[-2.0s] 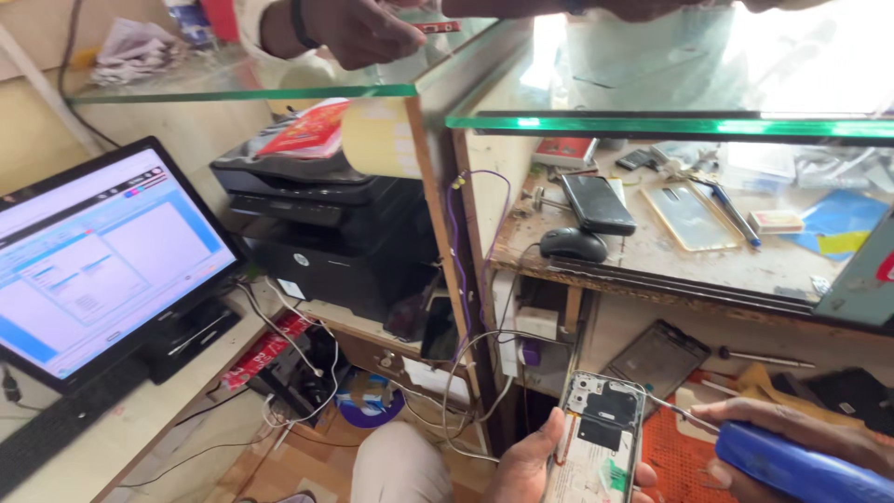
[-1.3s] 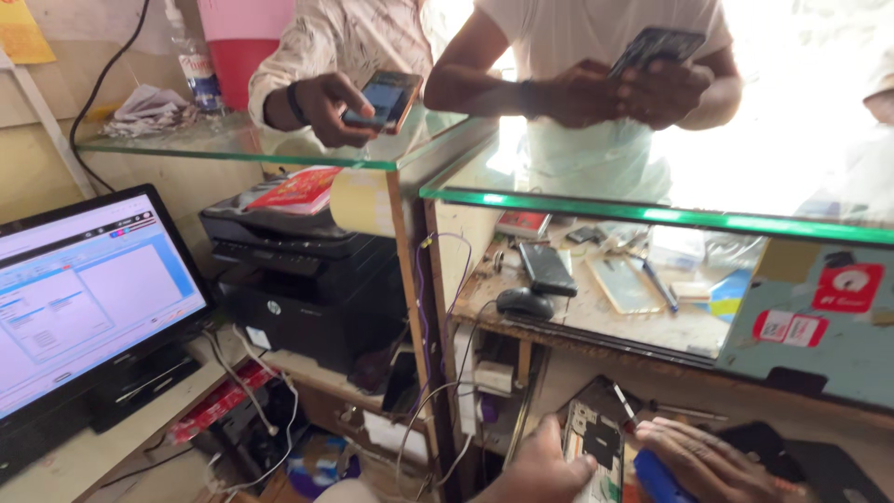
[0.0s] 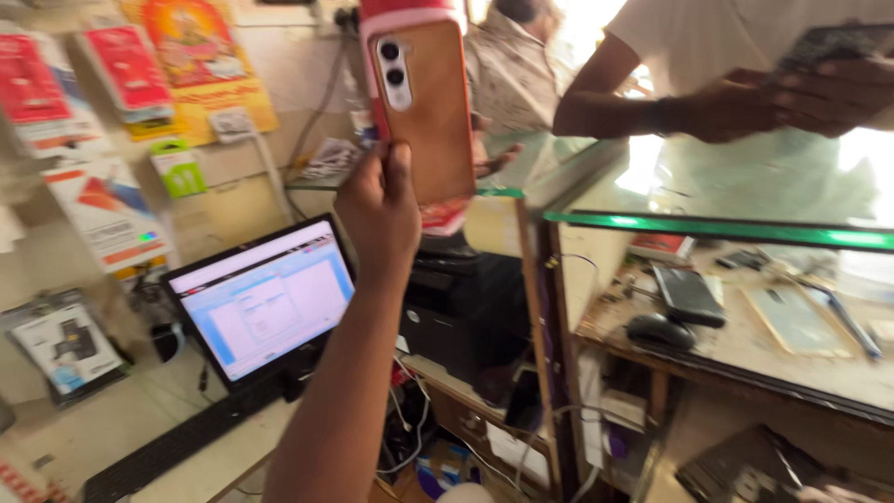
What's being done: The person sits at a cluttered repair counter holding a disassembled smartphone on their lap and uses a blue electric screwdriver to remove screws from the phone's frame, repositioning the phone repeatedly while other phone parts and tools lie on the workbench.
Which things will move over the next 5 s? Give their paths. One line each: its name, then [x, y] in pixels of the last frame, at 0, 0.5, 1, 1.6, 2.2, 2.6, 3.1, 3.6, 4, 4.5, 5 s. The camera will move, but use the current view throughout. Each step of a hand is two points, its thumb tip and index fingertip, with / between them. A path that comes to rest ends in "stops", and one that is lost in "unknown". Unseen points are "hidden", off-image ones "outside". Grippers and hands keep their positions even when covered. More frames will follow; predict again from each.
smartphone in brown case: [423, 112] [403, 173] [457, 393] [534, 430] [821, 344] [799, 336] stops
left hand: [406, 148]/[403, 149] [379, 214]/[388, 214] [413, 383]/[493, 383] [496, 407]/[575, 421] [825, 337]/[819, 335] [754, 405]/[753, 406] outside [704, 498]/[715, 501] [635, 482]/outside [643, 502]/outside outside

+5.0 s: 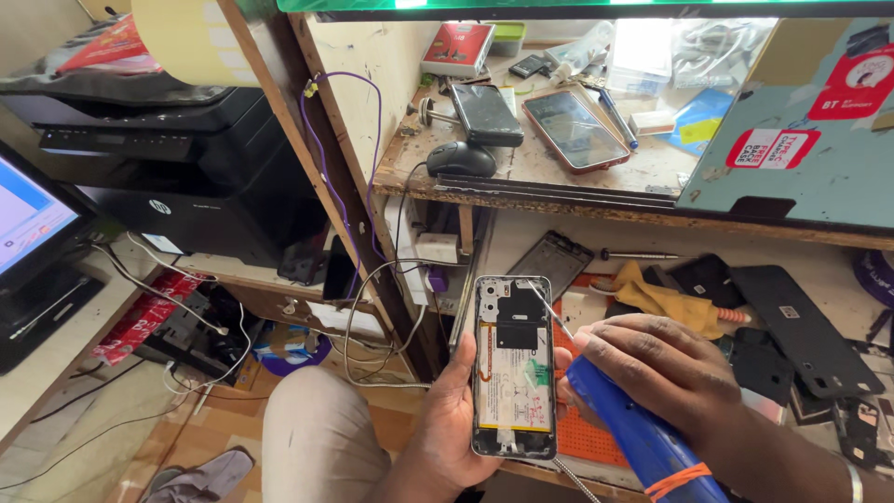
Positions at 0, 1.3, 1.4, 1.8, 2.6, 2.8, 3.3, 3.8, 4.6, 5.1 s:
disassembled smartphone with exposed battery: [514, 366] [501, 371] [501, 370] [504, 373] [507, 383] [502, 381] [500, 379] [500, 373] [503, 363] [504, 361]
blue electric screwdriver: [638, 433] [663, 344] [663, 344] [659, 346] [665, 393] [661, 410] [662, 425] [638, 472] [607, 494] outside
left hand: [461, 335]/[542, 332] [462, 330]/[532, 330] [463, 329]/[533, 330] [468, 329]/[537, 334] [475, 345]/[552, 346] [454, 329]/[552, 350] [439, 327]/[544, 337] [439, 334]/[533, 334] [434, 332]/[524, 326] [433, 339]/[522, 331]
right hand: [574, 401]/[581, 346] [591, 346]/[597, 287] [591, 347]/[596, 289] [587, 353]/[591, 291] [582, 381]/[584, 317] [571, 393]/[571, 328] [573, 414]/[571, 348] [550, 456]/[542, 387] [545, 480]/[532, 412] [543, 484]/[524, 424]

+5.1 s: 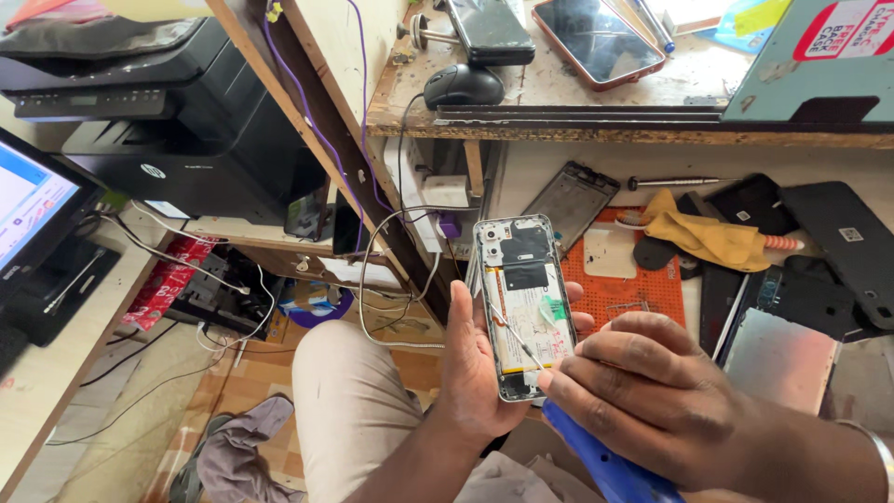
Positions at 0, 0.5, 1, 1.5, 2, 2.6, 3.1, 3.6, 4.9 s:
disassembled smartphone with exposed battery: [525, 307] [522, 307] [520, 303] [516, 303] [517, 303] [515, 301] [514, 301] [518, 298] [509, 293]
blue electric screwdriver: [608, 458] [602, 459] [582, 450] [569, 447] [566, 442] [561, 443] [560, 439] [559, 429] [559, 459]
left hand: [447, 286]/[544, 270] [448, 286]/[544, 272] [451, 284]/[543, 269] [447, 289]/[538, 269] [449, 293]/[537, 270] [447, 289]/[534, 268] [446, 288]/[531, 266] [435, 283]/[538, 266] [410, 278]/[528, 258]
right hand: [574, 430]/[550, 372] [567, 422]/[545, 372] [568, 437]/[538, 367] [566, 438]/[531, 371] [566, 439]/[531, 370] [576, 447]/[534, 376] [572, 439]/[534, 375] [582, 434]/[537, 374] [582, 450]/[543, 408]

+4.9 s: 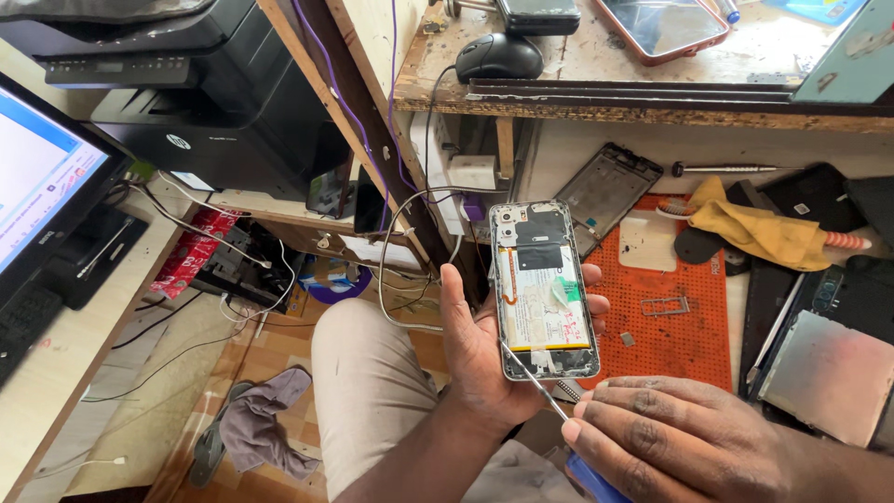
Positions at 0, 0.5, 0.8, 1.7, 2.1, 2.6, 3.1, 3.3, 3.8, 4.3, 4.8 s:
disassembled smartphone with exposed battery: [543, 291] [541, 291] [541, 289] [520, 280] [499, 276] [478, 274] [466, 271] [458, 269] [448, 270] stops
blue electric screwdriver: [594, 482] [594, 482] [591, 479] [592, 480] [596, 487] [606, 483] [615, 477] stops
left hand: [434, 267]/[567, 252] [434, 266]/[562, 249] [433, 268]/[559, 251] [429, 269]/[538, 241] [415, 269]/[512, 232] [401, 273]/[487, 228] [413, 267]/[473, 228] [413, 274]/[468, 229] [414, 282]/[459, 231] [412, 282]/[454, 237] [413, 279]/[452, 235]
right hand: [621, 475]/[578, 424] [625, 476]/[578, 423] [624, 473]/[579, 423] [631, 477]/[576, 431] [635, 482]/[580, 438] [639, 477]/[585, 428] [634, 471]/[598, 412] [629, 483]/[593, 419] [614, 470]/[588, 407] [609, 469]/[585, 410] [605, 468]/[581, 413]

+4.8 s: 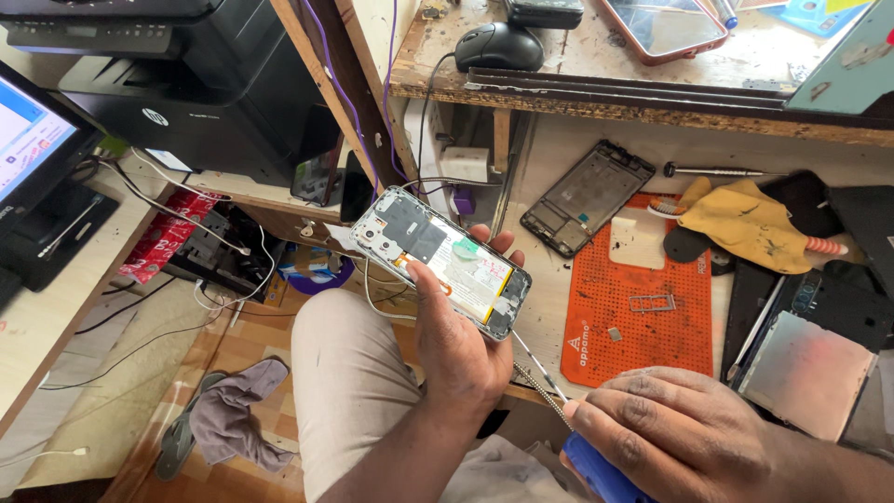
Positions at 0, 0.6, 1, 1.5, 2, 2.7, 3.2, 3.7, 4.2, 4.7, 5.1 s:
disassembled smartphone with exposed battery: [440, 263] [449, 267] [451, 281] stops
blue electric screwdriver: [605, 471] [609, 459] [627, 435] [619, 431] [622, 428] [669, 409] [665, 412] [674, 408] [656, 417] [656, 417] [677, 408]
left hand: [408, 270]/[447, 227] [393, 270]/[456, 228] [395, 266]/[462, 235] [383, 264]/[458, 233] [381, 259]/[461, 234] [383, 252]/[467, 233] [384, 251]/[466, 235] [382, 252]/[468, 234] stops
right hand: [593, 460]/[573, 407] [603, 455]/[572, 388] [619, 441]/[592, 349] [613, 420]/[588, 354] [613, 417]/[593, 349] [630, 414]/[614, 324] [612, 403]/[609, 337] [617, 405]/[617, 334] [625, 412]/[618, 354] [636, 418]/[616, 354] [625, 401]/[616, 336]

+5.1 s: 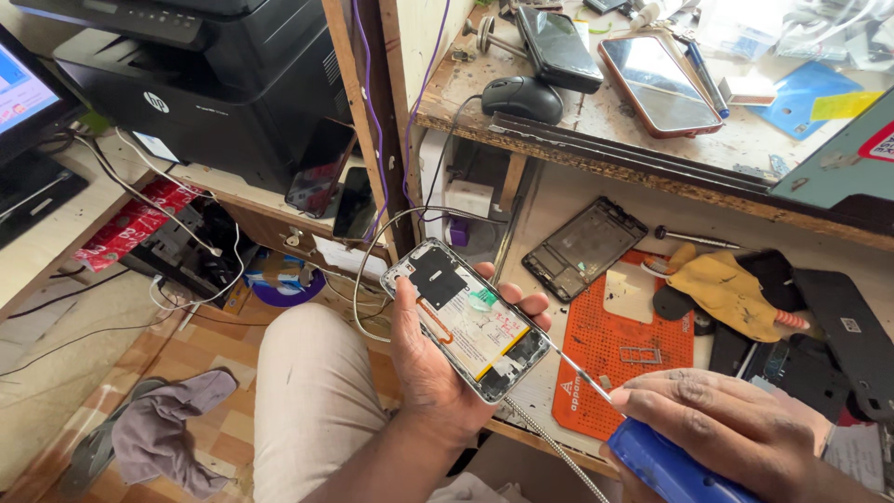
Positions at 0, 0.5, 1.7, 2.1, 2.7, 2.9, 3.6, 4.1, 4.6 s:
blue electric screwdriver: [672, 467] [666, 463] [647, 459] [645, 459] [646, 455] [649, 454] [685, 442] [692, 449] [684, 453]
left hand: [395, 278]/[485, 269] [398, 275]/[485, 269] [405, 277]/[497, 270] [405, 276]/[497, 271] [413, 275]/[501, 273] [414, 275]/[503, 271] [414, 278]/[500, 278] [405, 279]/[485, 274] [405, 282]/[486, 274]
right hand: [620, 456]/[618, 390] [624, 458]/[620, 393] [615, 460]/[624, 395] [612, 464]/[618, 394] [610, 455]/[617, 392] [613, 457]/[620, 393] [629, 440]/[642, 364] [632, 447]/[639, 382] [622, 450]/[631, 386]

